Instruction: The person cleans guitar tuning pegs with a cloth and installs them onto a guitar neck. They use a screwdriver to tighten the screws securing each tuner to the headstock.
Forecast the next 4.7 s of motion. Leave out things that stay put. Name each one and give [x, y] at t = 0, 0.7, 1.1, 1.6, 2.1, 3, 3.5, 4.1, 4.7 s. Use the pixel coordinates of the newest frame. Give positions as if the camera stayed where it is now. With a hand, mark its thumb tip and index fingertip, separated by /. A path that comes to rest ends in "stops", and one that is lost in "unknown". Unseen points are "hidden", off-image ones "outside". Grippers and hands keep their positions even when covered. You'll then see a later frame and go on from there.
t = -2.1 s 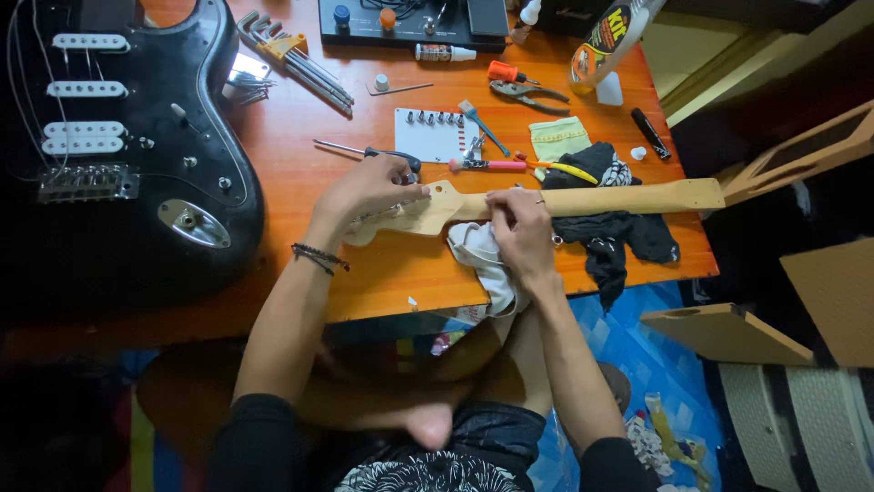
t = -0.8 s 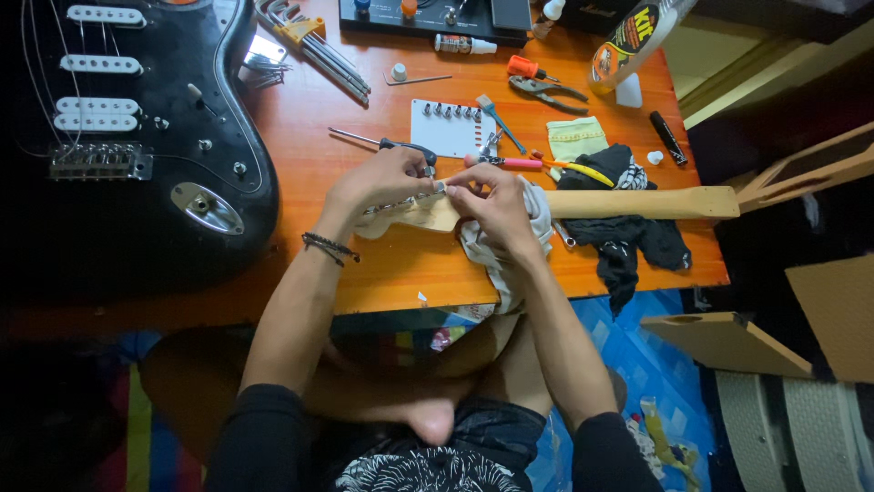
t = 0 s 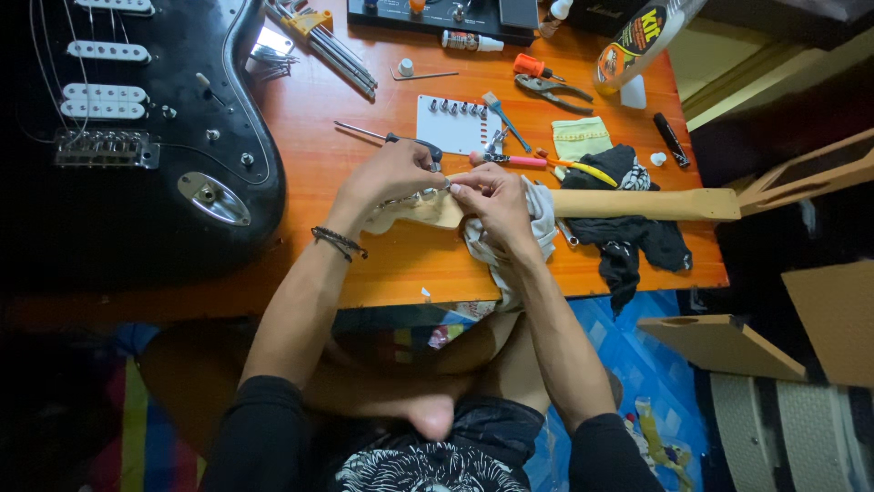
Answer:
left hand: [447, 182]/[426, 184] [445, 183]/[428, 184] [449, 185]/[429, 183] [441, 186]/[444, 175] stops

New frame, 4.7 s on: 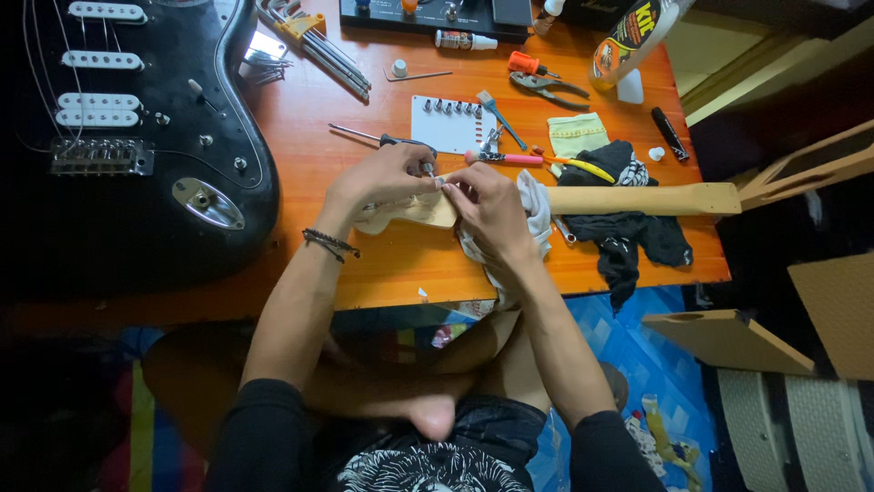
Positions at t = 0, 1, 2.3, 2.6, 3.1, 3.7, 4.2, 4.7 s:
right hand: [446, 186]/[445, 184] [446, 188]/[445, 185] [446, 189]/[446, 183] [445, 190]/[445, 181] [446, 191]/[444, 183] [449, 191]/[446, 183] [450, 185]/[449, 178] [501, 148]/[495, 137]

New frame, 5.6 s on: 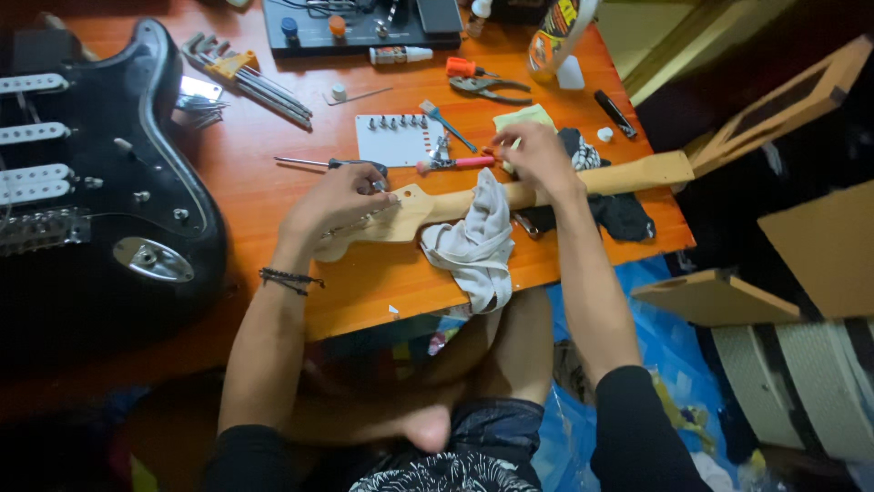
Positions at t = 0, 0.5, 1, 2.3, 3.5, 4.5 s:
black-handled screwdriver: [335, 164] [335, 164] [335, 164] [339, 158] [419, 167] [420, 166]
right hand: [500, 151]/[491, 142] [516, 151]/[509, 147] [509, 167]/[506, 162] [366, 153]/[370, 151] [420, 147]/[418, 144] [414, 147]/[423, 146]

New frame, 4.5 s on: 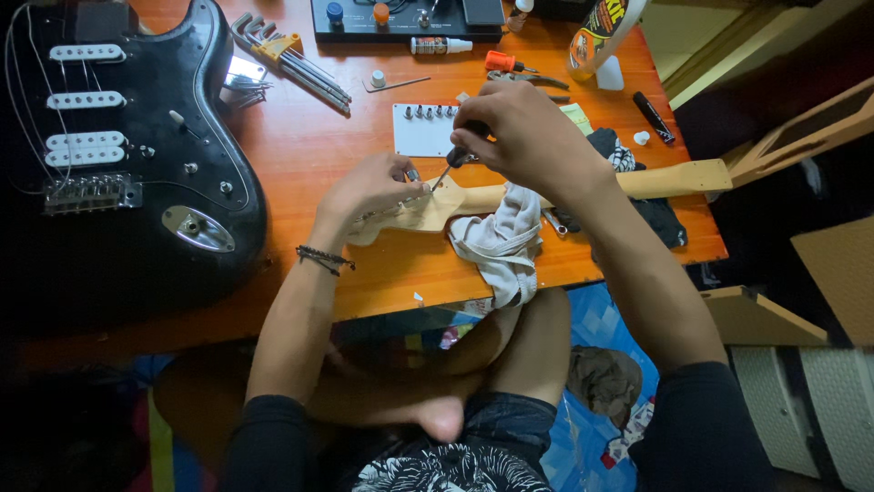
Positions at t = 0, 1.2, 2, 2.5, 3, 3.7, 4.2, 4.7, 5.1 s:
right hand: [452, 136]/[461, 137] [458, 138]/[458, 128] [459, 146]/[452, 129] [437, 141]/[471, 135] [432, 149]/[474, 130] [438, 149]/[466, 134] [430, 142]/[476, 134] [448, 138]/[448, 117] [451, 144]/[452, 125]

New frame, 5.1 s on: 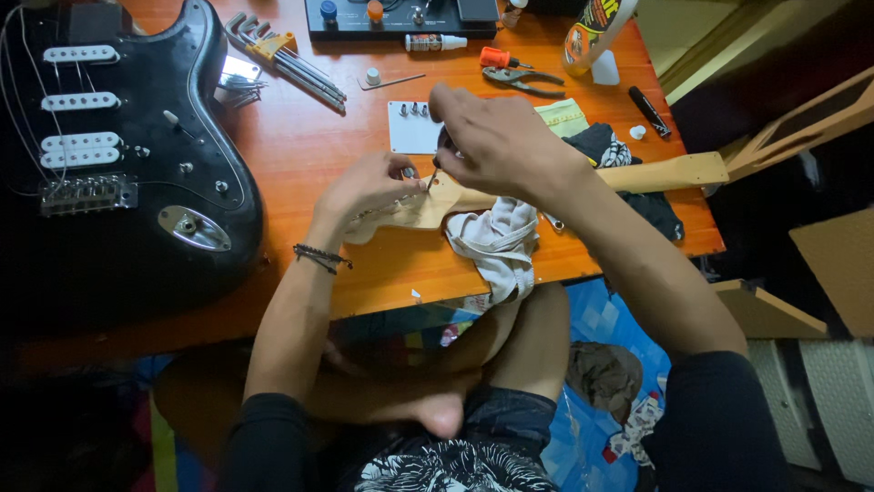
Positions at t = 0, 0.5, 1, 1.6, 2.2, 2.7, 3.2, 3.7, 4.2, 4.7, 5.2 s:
right hand: [446, 142]/[447, 122] [433, 143]/[464, 121] [419, 140]/[466, 118] [441, 144]/[448, 119] [416, 147]/[469, 131] [432, 139]/[445, 128] [419, 153]/[457, 128] [420, 139]/[475, 135] [437, 142]/[446, 124] [430, 148]/[453, 131] [429, 146]/[465, 128]

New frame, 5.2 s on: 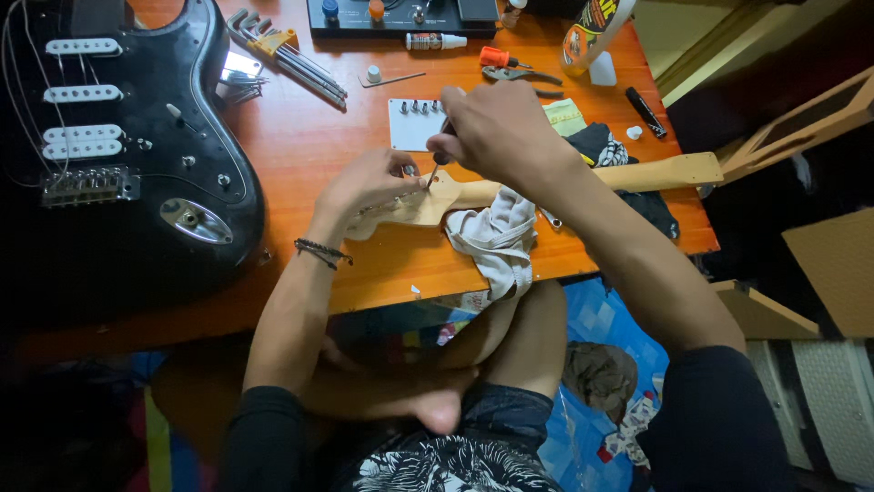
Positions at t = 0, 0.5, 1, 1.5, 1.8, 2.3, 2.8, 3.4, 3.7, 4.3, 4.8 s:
right hand: [430, 141]/[466, 125] [425, 148]/[467, 123] [421, 136]/[471, 131] [421, 143]/[481, 141] [427, 148]/[456, 124] [428, 146]/[470, 129] [431, 137]/[469, 133] [420, 140]/[478, 144] [449, 157]/[459, 132] [444, 155]/[480, 141] [417, 147]/[452, 135]

